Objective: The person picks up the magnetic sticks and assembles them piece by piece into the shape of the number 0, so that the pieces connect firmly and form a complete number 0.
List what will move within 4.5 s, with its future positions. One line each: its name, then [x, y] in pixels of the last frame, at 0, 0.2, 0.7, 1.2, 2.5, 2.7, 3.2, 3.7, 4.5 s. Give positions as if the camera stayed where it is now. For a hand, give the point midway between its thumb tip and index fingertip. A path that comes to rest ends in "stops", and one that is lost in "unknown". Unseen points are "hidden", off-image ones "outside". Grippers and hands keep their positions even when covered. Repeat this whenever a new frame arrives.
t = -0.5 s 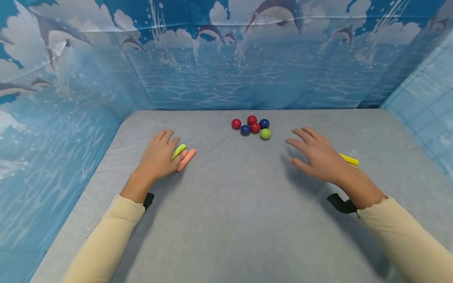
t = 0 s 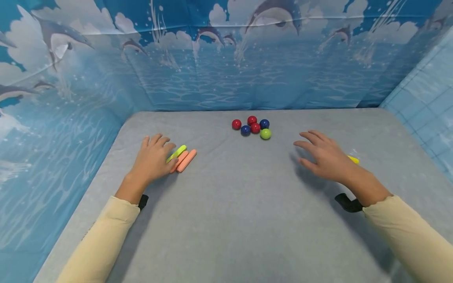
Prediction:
orange magnetic stick: [187, 161] [187, 161] [187, 161] [189, 159] [211, 150] [217, 146] [232, 144] [251, 145] [252, 144]
left hand: [182, 152] [189, 154] [194, 161] [194, 164] [217, 152] [223, 147] [239, 145] [257, 145] [258, 144]
right hand: [303, 153] [303, 152] [300, 153] [290, 155] [287, 156] [286, 154] [286, 152] [285, 146] [284, 141]

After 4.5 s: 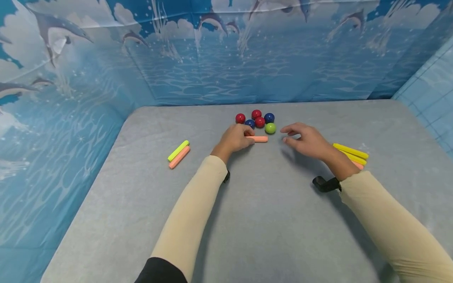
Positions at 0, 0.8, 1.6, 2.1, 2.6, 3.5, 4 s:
right hand: [289, 136] [276, 128] [284, 128] [282, 129] stops

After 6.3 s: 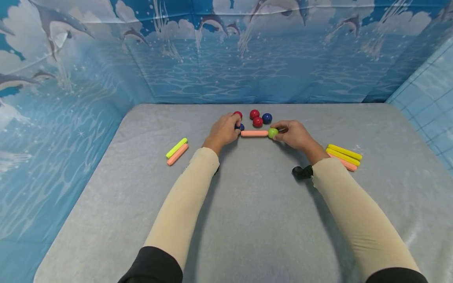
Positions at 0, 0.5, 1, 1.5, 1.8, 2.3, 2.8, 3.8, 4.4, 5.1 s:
blue magnetic ball: [240, 127] [236, 129] [229, 128] [230, 130] [233, 130] stops
left hand: [245, 130] [244, 129] [238, 128] [239, 129] [240, 130] [242, 130] [244, 129] [234, 126] [196, 132] [188, 143]

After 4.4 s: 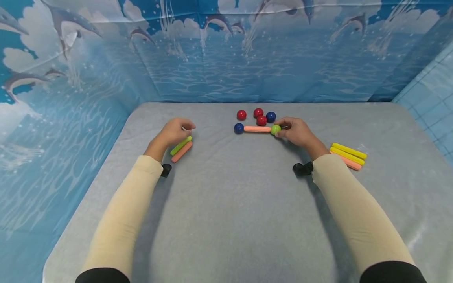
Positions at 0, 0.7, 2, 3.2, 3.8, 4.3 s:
lime-yellow magnetic stick: [181, 145] [181, 145] [185, 137] [230, 141] [237, 141] [237, 142]
left hand: [200, 130] [192, 141] [196, 131] [240, 132] [245, 134] [246, 135]

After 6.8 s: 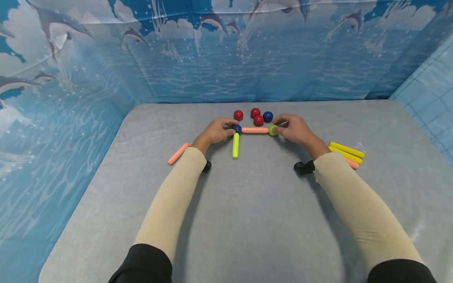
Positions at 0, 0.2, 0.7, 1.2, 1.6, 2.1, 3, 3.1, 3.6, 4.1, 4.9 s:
red magnetic ball: [258, 120] [258, 120] [258, 120] [258, 120] [257, 122] [258, 120] [245, 154] [244, 158] [238, 165] [235, 163] [234, 161]
right hand: [280, 126] [280, 128] [280, 123] [269, 119] [265, 121] [266, 120] [251, 155] [249, 159] [245, 167] [243, 164] [242, 162]

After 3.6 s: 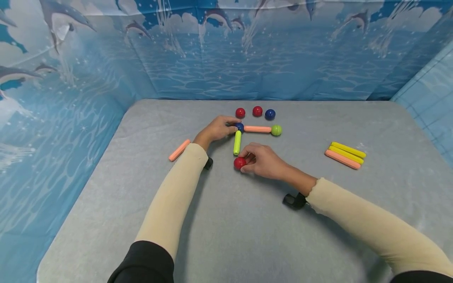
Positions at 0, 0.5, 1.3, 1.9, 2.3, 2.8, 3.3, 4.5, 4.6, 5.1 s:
left hand: [246, 125] [246, 125] [246, 126] [246, 124] [246, 123] [246, 122] [246, 121] [226, 127] [220, 129] [195, 138]
right hand: [247, 165] [245, 162] [244, 161] [244, 159] [244, 157] [244, 156] [244, 156] [270, 143] [272, 142] [284, 126]

